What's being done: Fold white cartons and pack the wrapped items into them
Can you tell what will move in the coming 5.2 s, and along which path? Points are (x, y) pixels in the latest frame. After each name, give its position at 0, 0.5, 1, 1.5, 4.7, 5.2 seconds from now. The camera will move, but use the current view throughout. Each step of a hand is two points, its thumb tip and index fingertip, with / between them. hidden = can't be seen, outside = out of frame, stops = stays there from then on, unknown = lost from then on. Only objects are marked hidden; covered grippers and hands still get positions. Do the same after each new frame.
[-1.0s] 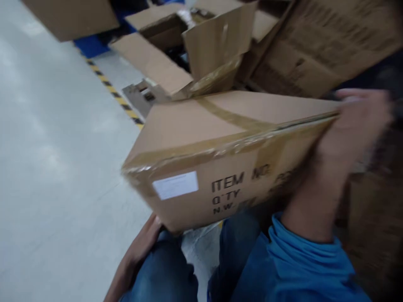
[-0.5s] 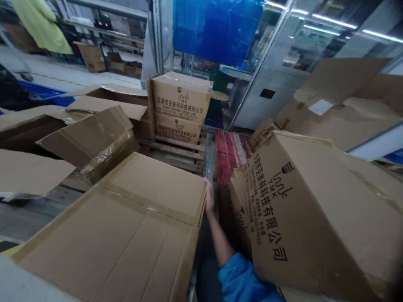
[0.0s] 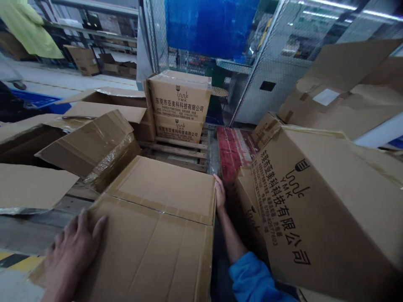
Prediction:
taped brown cardboard box: (148, 235) (164, 223) (165, 226) (165, 229) hidden hidden
left hand: (105, 215)/(91, 209) (117, 263)/(118, 243) outside (66, 234)/(69, 231) unknown
right hand: (217, 182)/(213, 176) (204, 173)/(207, 170) unknown

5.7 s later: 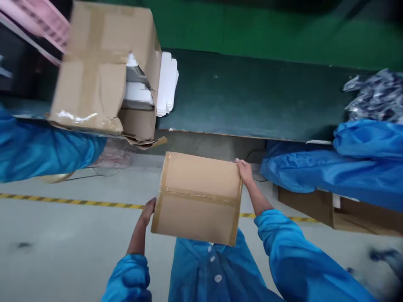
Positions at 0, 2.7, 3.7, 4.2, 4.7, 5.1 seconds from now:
taped brown cardboard box: (198, 199) (176, 189) (186, 195) (190, 191) (196, 192) (201, 190)
small thin cutting blade: hidden (175, 182) (171, 186) (167, 186) (180, 189) (189, 192)
left hand: (162, 196)/(160, 195) (162, 187)/(162, 181) (164, 196)/(163, 194) (162, 201)/(162, 200) (169, 203)/(170, 193) (171, 196)/(176, 189)
right hand: (235, 159)/(235, 159) (176, 174)/(180, 175) (173, 189)/(177, 186) (172, 191)/(170, 187) (182, 200)/(184, 193) (190, 202)/(191, 195)

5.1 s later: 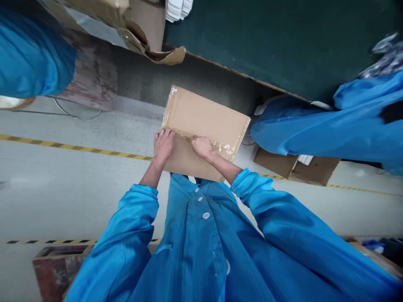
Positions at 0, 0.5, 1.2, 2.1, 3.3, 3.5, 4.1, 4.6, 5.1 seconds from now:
taped brown cardboard box: (203, 136) (203, 136) (203, 136) (203, 136) (203, 136) (203, 136) (204, 136) (213, 145) (206, 150)
small thin cutting blade: (190, 138) (183, 135) (179, 134) (205, 142) (243, 156) (239, 159) (232, 154) (236, 164) (238, 151)
left hand: (172, 138)/(176, 133) (171, 134)/(175, 134) (171, 135)/(175, 134) (174, 136)/(177, 134) (206, 149)/(201, 144) (206, 150)/(200, 144) (210, 151)/(202, 144) (212, 166)/(205, 164) (211, 162)/(207, 161)
right hand: (190, 147)/(191, 141) (184, 144)/(185, 138) (180, 143)/(181, 137) (207, 153)/(208, 147) (242, 162)/(243, 158) (237, 162)/(238, 159) (230, 157)/(232, 155) (234, 167)/(234, 164) (234, 154)/(235, 152)

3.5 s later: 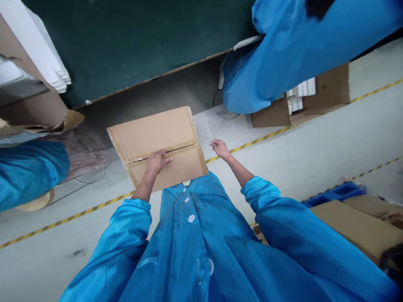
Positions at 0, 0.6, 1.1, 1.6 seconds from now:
taped brown cardboard box: (159, 149) (161, 149) (165, 154) (164, 160)
small thin cutting blade: (210, 145) (201, 145) (209, 152) (204, 139)
left hand: (172, 158)/(166, 155) (175, 157)/(167, 154) (177, 171)/(173, 172) (176, 167)/(177, 167)
right hand: (209, 149)/(211, 146) (199, 149)/(201, 146) (207, 156)/(209, 153) (200, 145)/(203, 141)

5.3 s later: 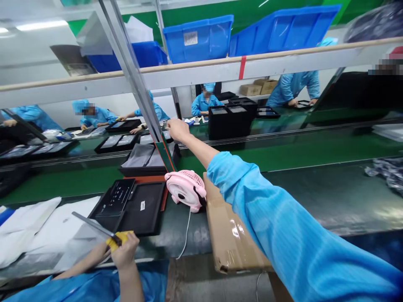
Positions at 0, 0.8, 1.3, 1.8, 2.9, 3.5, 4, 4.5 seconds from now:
small thin cutting blade: (166, 124) (158, 117) (160, 119) hidden hidden hidden hidden hidden
left hand: (137, 229)/(134, 234) (135, 237)/(132, 244) (132, 228)/(130, 224) unknown
right hand: (170, 130)/(167, 129) (161, 121)/(160, 122) (163, 124)/(160, 121) (246, 190)/(236, 183) outside outside outside outside/(358, 295)

